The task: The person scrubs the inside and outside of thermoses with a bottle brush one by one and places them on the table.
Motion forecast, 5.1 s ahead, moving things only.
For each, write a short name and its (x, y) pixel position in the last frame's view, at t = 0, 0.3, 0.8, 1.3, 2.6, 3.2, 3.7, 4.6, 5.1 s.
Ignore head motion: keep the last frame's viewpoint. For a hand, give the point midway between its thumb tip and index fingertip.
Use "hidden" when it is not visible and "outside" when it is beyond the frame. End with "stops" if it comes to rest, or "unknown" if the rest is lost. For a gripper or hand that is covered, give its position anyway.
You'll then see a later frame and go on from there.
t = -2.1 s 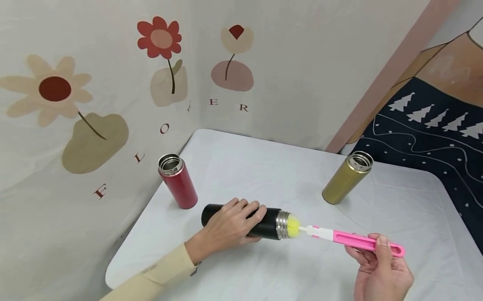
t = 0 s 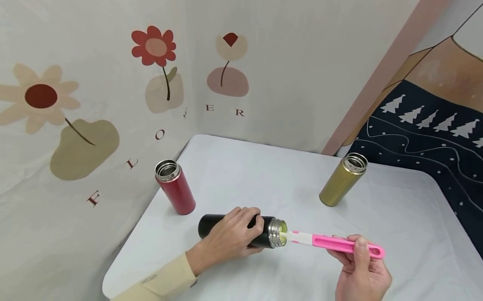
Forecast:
black thermos: (241, 231) (247, 233) (250, 233) (241, 229) (243, 234) (235, 222) (239, 230) (245, 225) (239, 223)
pink bottle brush with yellow sponge: (311, 240) (289, 240) (327, 239) (347, 238) (333, 244) (342, 242) (315, 235) (313, 231) (345, 229)
left hand: (258, 234) (264, 234) (264, 232) (261, 228) (261, 233) (254, 219) (257, 227) (265, 226) (256, 224)
right hand: (345, 239) (319, 236) (369, 235) (388, 233) (377, 241) (386, 240) (354, 231) (349, 230) (385, 226)

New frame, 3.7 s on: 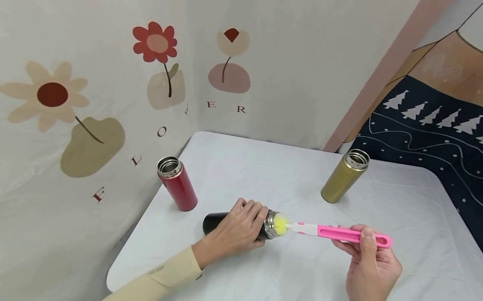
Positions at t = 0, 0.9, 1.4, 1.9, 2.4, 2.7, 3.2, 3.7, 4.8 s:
black thermos: (241, 226) (247, 221) (241, 219) (241, 213) (238, 208) (234, 207) (239, 216) (240, 221) (223, 208)
pink bottle brush with yellow sponge: (317, 231) (314, 227) (346, 225) (356, 203) (351, 220) (350, 221) (351, 206) (352, 206) (336, 234)
left hand: (259, 223) (267, 222) (258, 220) (258, 214) (253, 207) (250, 205) (254, 215) (256, 221) (240, 205)
right hand: (355, 227) (351, 225) (386, 222) (398, 202) (392, 211) (390, 211) (391, 201) (394, 202) (365, 238)

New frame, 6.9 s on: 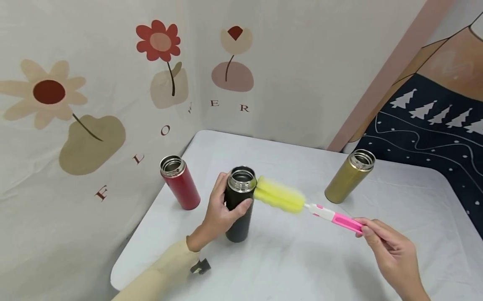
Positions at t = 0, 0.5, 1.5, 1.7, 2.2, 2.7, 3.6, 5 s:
black thermos: (240, 206) (239, 195) (239, 179) (248, 192) (225, 170) (225, 174) (228, 173) (223, 174)
pink bottle brush with yellow sponge: (331, 217) (296, 221) (282, 219) (283, 207) (286, 224) (289, 237) (286, 232) (284, 235)
left hand: (240, 187) (218, 165) (218, 151) (231, 159) (209, 143) (205, 145) stops
right hand: (354, 225) (306, 237) (288, 242) (285, 232) (292, 249) (295, 257) (288, 258) (288, 265)

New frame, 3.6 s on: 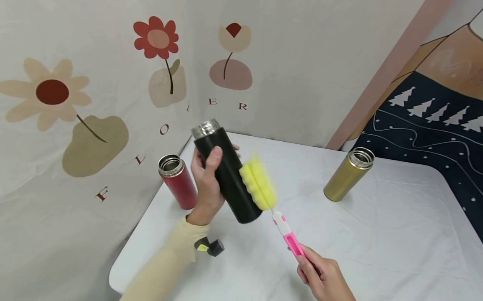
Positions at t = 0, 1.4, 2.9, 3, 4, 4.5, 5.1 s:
black thermos: (228, 172) (223, 173) (216, 172) (217, 174) (241, 190) (215, 167) (241, 185)
pink bottle brush with yellow sponge: (286, 231) (285, 234) (285, 243) (287, 246) (281, 215) (289, 245) (285, 223)
left hand: (209, 143) (208, 146) (200, 141) (198, 142) (226, 159) (195, 139) (227, 159)
right hand: (288, 257) (289, 263) (291, 273) (292, 275) (283, 247) (294, 270) (289, 254)

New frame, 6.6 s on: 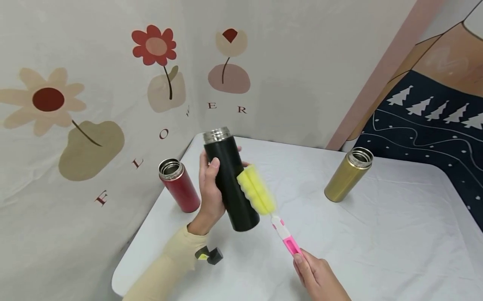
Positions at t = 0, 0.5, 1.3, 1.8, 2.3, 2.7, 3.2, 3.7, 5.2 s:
black thermos: (231, 181) (243, 193) (210, 166) (200, 157) (200, 155) (201, 155) (206, 161) (201, 160) (206, 160)
pink bottle brush with yellow sponge: (285, 234) (282, 208) (288, 239) (306, 233) (296, 233) (301, 242) (310, 231) (297, 240) (297, 245)
left hand: (212, 152) (240, 169) (198, 143) (184, 137) (180, 137) (179, 138) (186, 143) (181, 143) (187, 146)
right hand: (290, 265) (283, 243) (299, 270) (311, 255) (303, 253) (309, 261) (317, 251) (304, 261) (306, 265)

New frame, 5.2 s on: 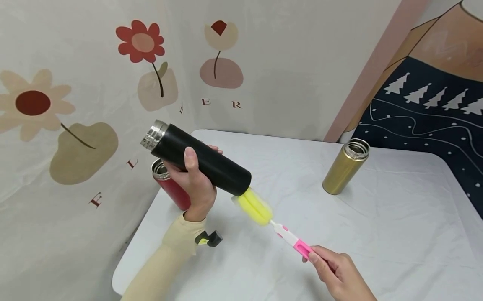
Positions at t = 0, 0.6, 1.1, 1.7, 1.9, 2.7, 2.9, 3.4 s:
black thermos: (197, 158) (207, 150) (211, 143) (199, 147) (197, 147) (197, 148) (197, 147) (200, 145)
pink bottle brush with yellow sponge: (294, 241) (307, 234) (323, 230) (328, 226) (334, 224) (343, 221) (351, 219) (357, 223)
left hand: (176, 145) (191, 137) (205, 133) (191, 135) (187, 137) (188, 139) (188, 140) (198, 143)
right hand: (302, 261) (313, 254) (334, 249) (346, 244) (352, 241) (367, 235) (375, 235) (383, 239)

